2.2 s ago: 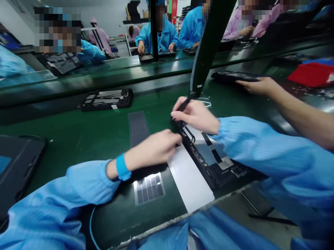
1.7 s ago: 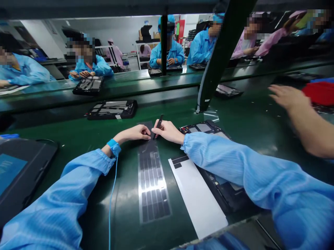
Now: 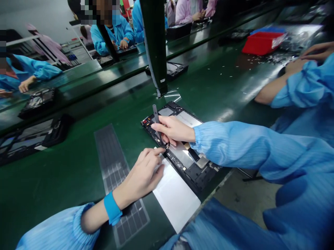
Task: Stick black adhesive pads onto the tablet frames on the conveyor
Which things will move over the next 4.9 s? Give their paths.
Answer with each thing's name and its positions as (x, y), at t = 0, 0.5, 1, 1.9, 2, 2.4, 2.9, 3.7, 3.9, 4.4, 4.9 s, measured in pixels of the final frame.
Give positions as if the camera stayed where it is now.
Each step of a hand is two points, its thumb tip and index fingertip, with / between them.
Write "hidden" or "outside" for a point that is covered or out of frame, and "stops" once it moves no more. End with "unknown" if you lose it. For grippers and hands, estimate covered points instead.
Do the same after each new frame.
black tweezers: (157, 119) (158, 117) (158, 116) (178, 93) (177, 94) (174, 93) (175, 103) (181, 118) (183, 124) (189, 140) (179, 142)
black tablet frame: (182, 144) (182, 144) (182, 144) (185, 131) (183, 130) (134, 120) (77, 109) (6, 140) stops
black tablet frame: (171, 70) (171, 70) (171, 70) (171, 70) (171, 70) (171, 70) (171, 70) (130, 84) (128, 81) (146, 123) (168, 138)
left hand: (161, 166)/(161, 169) (159, 167)/(165, 169) (165, 181)/(173, 172) (176, 124)/(152, 123) (168, 119)/(146, 115) unknown
right hand: (152, 126)/(157, 129) (151, 125)/(158, 127) (153, 124)/(158, 127) (181, 90)/(184, 100) (181, 90)/(183, 100) (179, 91)/(177, 95) (175, 97)/(179, 105) (132, 83)/(135, 84) (124, 83)/(126, 85) (172, 124)/(176, 143) (163, 151)/(171, 157)

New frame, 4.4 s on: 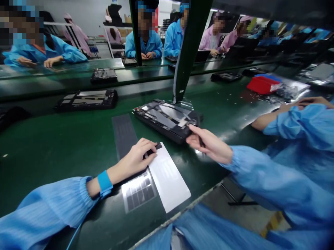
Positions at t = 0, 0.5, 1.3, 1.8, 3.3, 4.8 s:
black tweezers: (200, 141) (198, 137) (173, 137) (189, 127) (125, 121) (163, 118)
black tablet frame: (167, 119) (185, 139) stops
left hand: (155, 153)/(158, 154) (155, 150)/(160, 150) (154, 149)/(159, 148) (164, 147)/(164, 145) (123, 134)/(116, 135) (166, 152)/(163, 156)
right hand: (189, 125)/(189, 141) (184, 140)/(187, 148) (165, 143)/(170, 143) (176, 132)/(183, 135) (119, 124)/(123, 126) (159, 123)/(165, 128)

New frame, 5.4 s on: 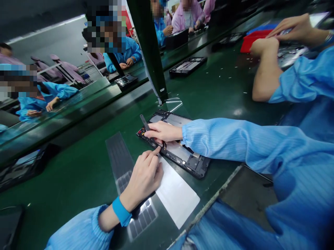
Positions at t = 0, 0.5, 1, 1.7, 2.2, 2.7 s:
black tweezers: (147, 127) (149, 125) (153, 116) (166, 98) (166, 105) (167, 106)
black tablet frame: (175, 144) (175, 144) (175, 144) (144, 122) (108, 127) (77, 130)
left hand: (159, 164)/(159, 171) (158, 170)/(163, 168) (162, 156)/(154, 165) (122, 119)/(122, 118) unknown
right hand: (144, 135)/(150, 138) (145, 131)/(151, 135) (150, 121)/(159, 123) (165, 103)/(165, 105) (163, 109)/(169, 114) (164, 111)/(171, 115)

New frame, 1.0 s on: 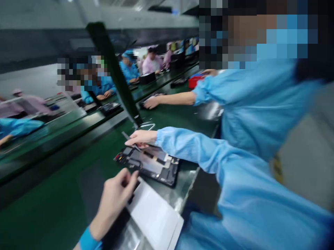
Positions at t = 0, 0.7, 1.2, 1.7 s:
black tweezers: (129, 139) (141, 123) (141, 128) (142, 129)
black tablet frame: (150, 160) (121, 146) (84, 156) (44, 166)
left hand: (139, 174)/(133, 186) (99, 145)/(99, 145) unknown
right hand: (126, 144)/(135, 144) (140, 127)/(141, 128) (139, 132)/(145, 136) (139, 133)/(146, 136)

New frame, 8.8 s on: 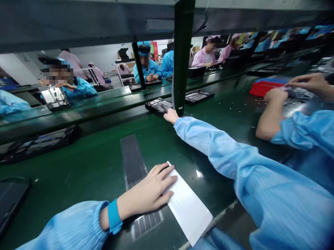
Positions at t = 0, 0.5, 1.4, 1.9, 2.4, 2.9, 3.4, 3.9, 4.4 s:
black tweezers: hidden hidden (241, 172) (175, 158) (170, 153) (194, 140) (194, 141) (193, 144) (197, 134)
black tablet frame: (159, 105) (155, 105) (195, 151) (187, 148) stops
left hand: (171, 193)/(177, 180) (164, 186)/(175, 184) (161, 171)/(165, 167) (162, 168)/(166, 171) (162, 167)/(166, 170) (173, 160)/(175, 157) (172, 164)/(175, 158) (172, 165)/(176, 161) (166, 167)/(175, 168)

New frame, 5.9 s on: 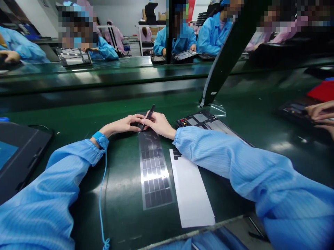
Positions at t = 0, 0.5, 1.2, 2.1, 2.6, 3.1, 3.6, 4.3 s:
black tweezers: (148, 117) (209, 123) (198, 121) (200, 119) (201, 118) (201, 119) (201, 119) (226, 111)
black tablet frame: (210, 128) (210, 128) (210, 128) (210, 128) (210, 128) (210, 128) (210, 128) (223, 143)
left hand: (143, 131)/(146, 128) (179, 147)/(181, 146) (191, 164)/(193, 167) (192, 166)/(196, 170) (192, 168)/(195, 170) (194, 174)/(201, 177) (194, 176)/(201, 180) (209, 133)/(194, 132)
right hand: (140, 121)/(144, 122) (201, 123)/(209, 132) (191, 125)/(198, 132) (193, 123)/(198, 128) (193, 123)/(198, 128) (193, 122)/(198, 128) (192, 123)/(196, 128) (221, 103)/(227, 112)

